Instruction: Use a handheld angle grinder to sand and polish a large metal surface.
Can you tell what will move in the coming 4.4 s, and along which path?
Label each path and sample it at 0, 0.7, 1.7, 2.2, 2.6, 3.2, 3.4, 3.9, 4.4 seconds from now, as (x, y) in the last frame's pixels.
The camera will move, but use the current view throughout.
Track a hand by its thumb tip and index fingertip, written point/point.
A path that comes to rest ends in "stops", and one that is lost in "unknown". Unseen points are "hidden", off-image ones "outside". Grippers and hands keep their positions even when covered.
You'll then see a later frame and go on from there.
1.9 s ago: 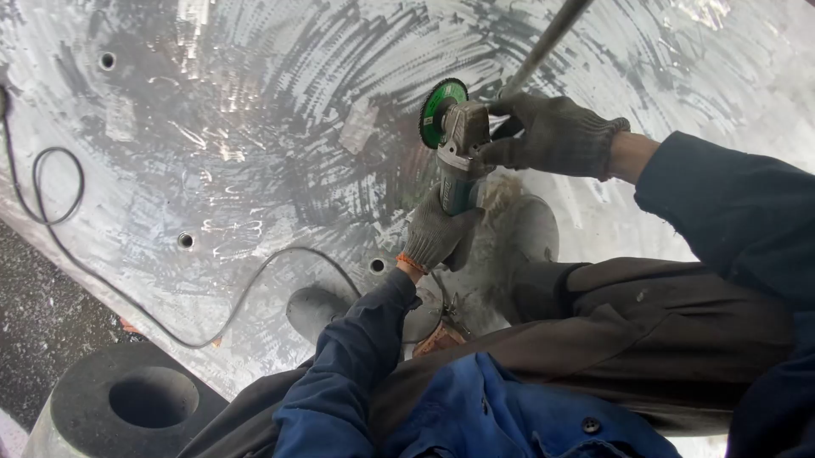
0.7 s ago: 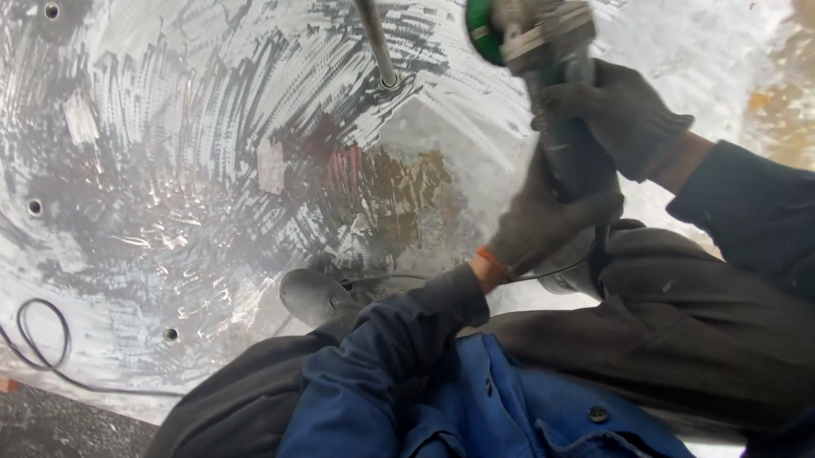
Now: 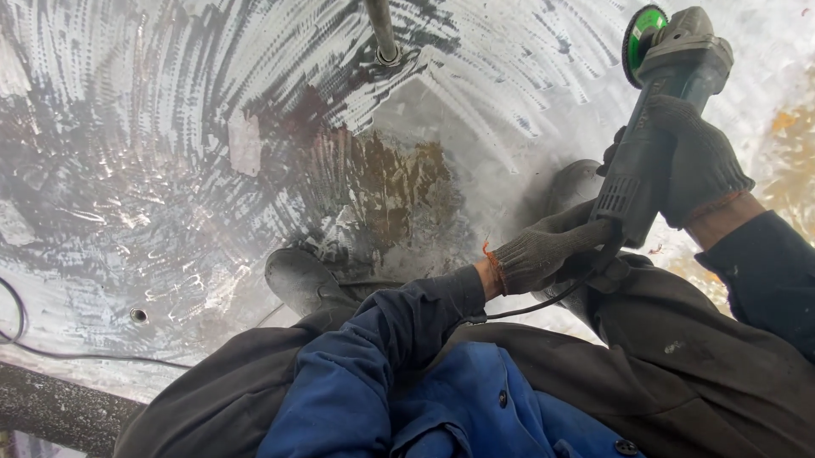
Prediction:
angle grinder with green disc: (662, 117) (572, 68) (484, 72) (471, 76) (490, 55) (478, 99) (473, 109) (491, 117) outside
black power cord: (395, 285) (509, 241) (393, 254) stops
small reddish-brown block stool: (419, 327) (419, 327) (431, 324) (457, 322) (483, 318) stops
left hand: (604, 230)/(619, 208) (516, 242)/(493, 246) outside (156, 449)/(171, 448) (190, 435)/(203, 431) (219, 377)/(228, 372) (221, 347)/(228, 342) (351, 290)/(331, 277) (439, 208)/(423, 188)
right hand: (660, 107)/(636, 113) (544, 91)/(586, 55) (495, 111)/(504, 84) (480, 112)/(493, 77) (487, 83)/(511, 45) (487, 136)/(499, 102) (488, 151)/(496, 112) (510, 153)/(517, 120) (646, 1)/outside

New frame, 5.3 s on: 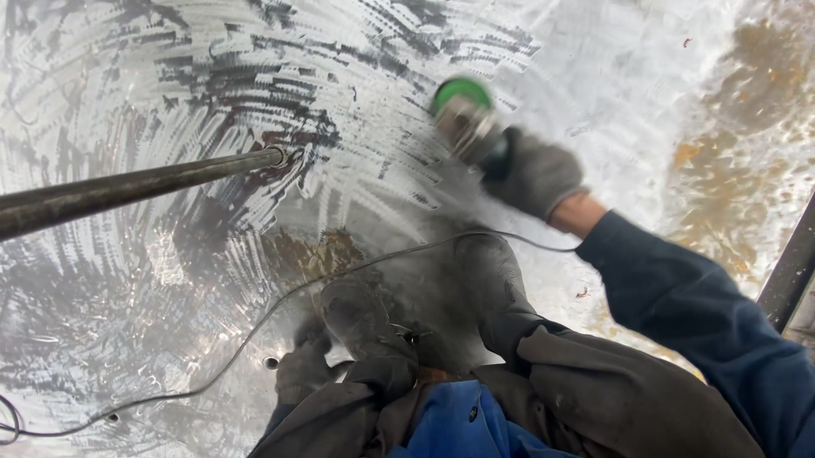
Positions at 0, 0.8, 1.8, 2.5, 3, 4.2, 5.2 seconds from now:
angle grinder with green disc: (486, 146) (507, 161) (729, 137) (708, 116) (570, 48) (663, 15) (711, 46)
black power cord: (325, 276) (342, 227) (463, 142) stops
left hand: (332, 342)/(302, 334) (349, 239)/(340, 237) (308, 272)/(311, 277) (378, 183)/(354, 140) (428, 154)/(387, 119) stops
right hand: (489, 178)/(510, 147) (500, 199)/(529, 160) (676, 140)/(733, 138) (674, 114)/(723, 126) (561, 85)/(598, 60) (627, 38)/(679, 27) (677, 45)/(711, 55)

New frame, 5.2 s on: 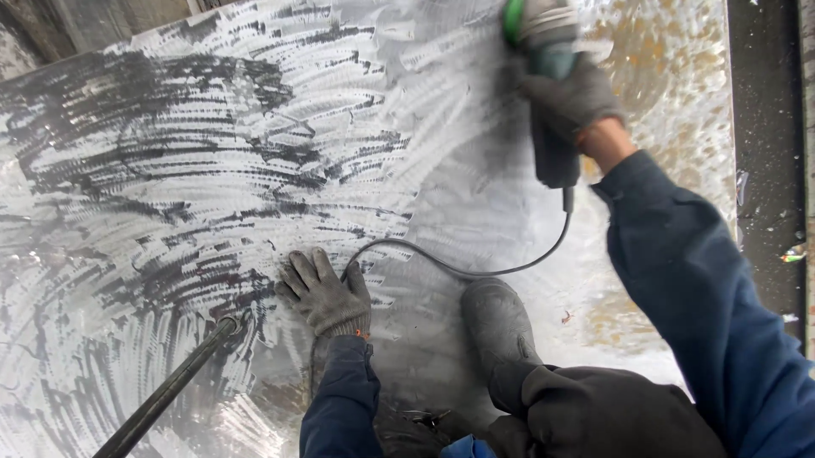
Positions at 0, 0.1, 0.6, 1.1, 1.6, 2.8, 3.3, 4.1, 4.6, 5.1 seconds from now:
angle grinder with green disc: (553, 74) (587, 71) (509, 87) (409, 126) (489, 117) (588, 84) (537, 116) (614, 116) (526, 130) (469, 178)
right hand: (521, 88)/(560, 76) (550, 84)/(592, 75) (482, 110)/(528, 86) (405, 166)/(435, 127) (466, 152)/(507, 116) (556, 94)/(608, 85) (510, 140)/(555, 108) (571, 127)/(625, 122) (508, 158)/(548, 129) (469, 214)/(488, 173)

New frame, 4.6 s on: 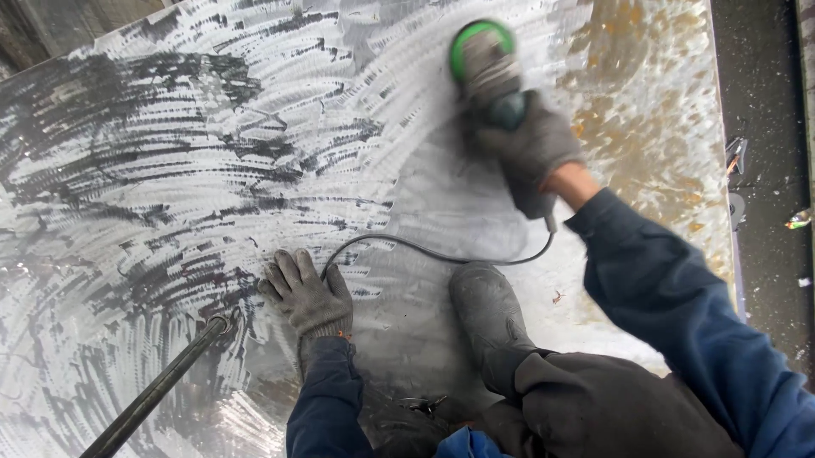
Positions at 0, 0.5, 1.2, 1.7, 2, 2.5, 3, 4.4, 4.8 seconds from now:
angle grinder with green disc: (502, 108) (445, 162) (486, 110) (672, 68) (566, 100) (580, 93) (621, 53) (642, 95) (704, 73)
right hand: (485, 138)/(525, 105) (447, 198)/(465, 155) (480, 151)/(511, 112) (640, 65)/(683, 64) (538, 133)/(582, 95) (552, 119)/(600, 86) (590, 67)/(641, 47) (608, 113)/(651, 92) (678, 65)/(697, 68)

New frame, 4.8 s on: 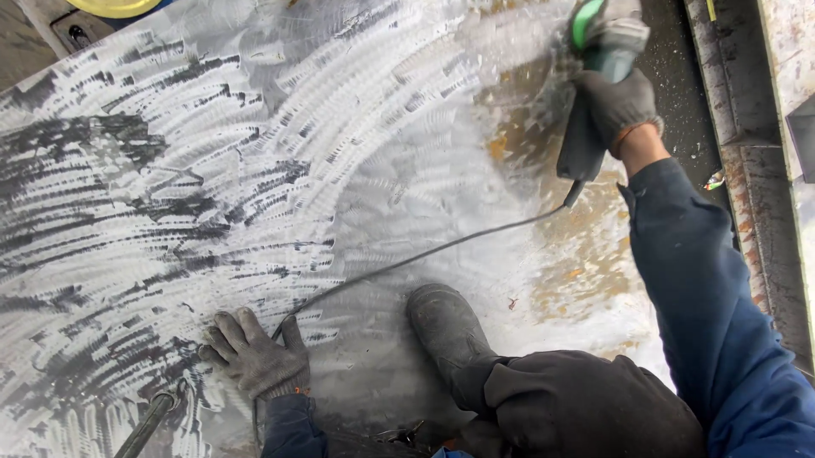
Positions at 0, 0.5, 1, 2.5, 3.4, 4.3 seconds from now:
angle grinder with green disc: (601, 79) (598, 80) (606, 69) (598, 52) (517, 65) (513, 68)
left hand: (289, 316)/(239, 310) (290, 318)/(241, 312) (290, 315)/(242, 310) (374, 225)/(330, 192) (370, 229)/(336, 203) (369, 230)/(336, 206)
right hand: (577, 75)/(595, 74) (578, 79)/(595, 80) (587, 59)/(596, 68) (584, 32)/(603, 43) (495, 92)/(535, 69) (491, 93)/(535, 66)

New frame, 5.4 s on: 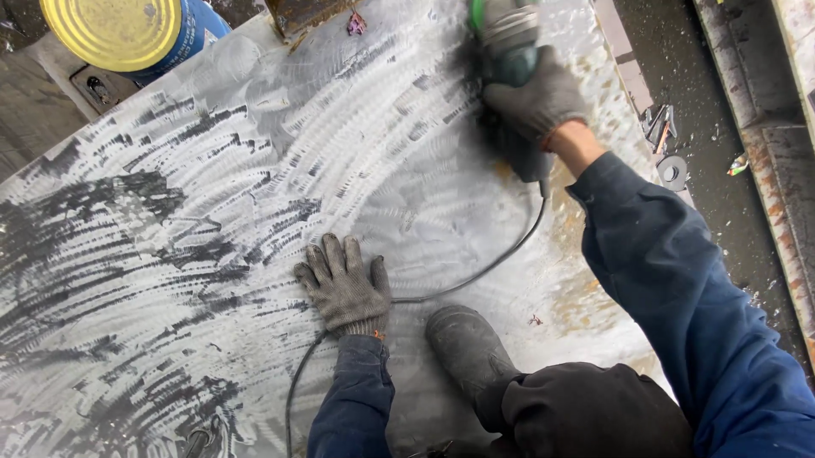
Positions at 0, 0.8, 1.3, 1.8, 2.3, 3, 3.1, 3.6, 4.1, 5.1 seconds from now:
angle grinder with green disc: (514, 70) (463, 84) (535, 44) (577, 34) (495, 63) (532, 28) (549, 27) (539, 25) (525, 27) (532, 20)
right hand: (490, 96)/(537, 66) (462, 107)/(502, 65) (511, 65)/(559, 36) (547, 31)/(594, 12) (474, 94)/(514, 55) (500, 32)/(543, 7) (520, 14)/outside (515, 15)/(548, 5) (495, 16)/outside (504, 7)/outside

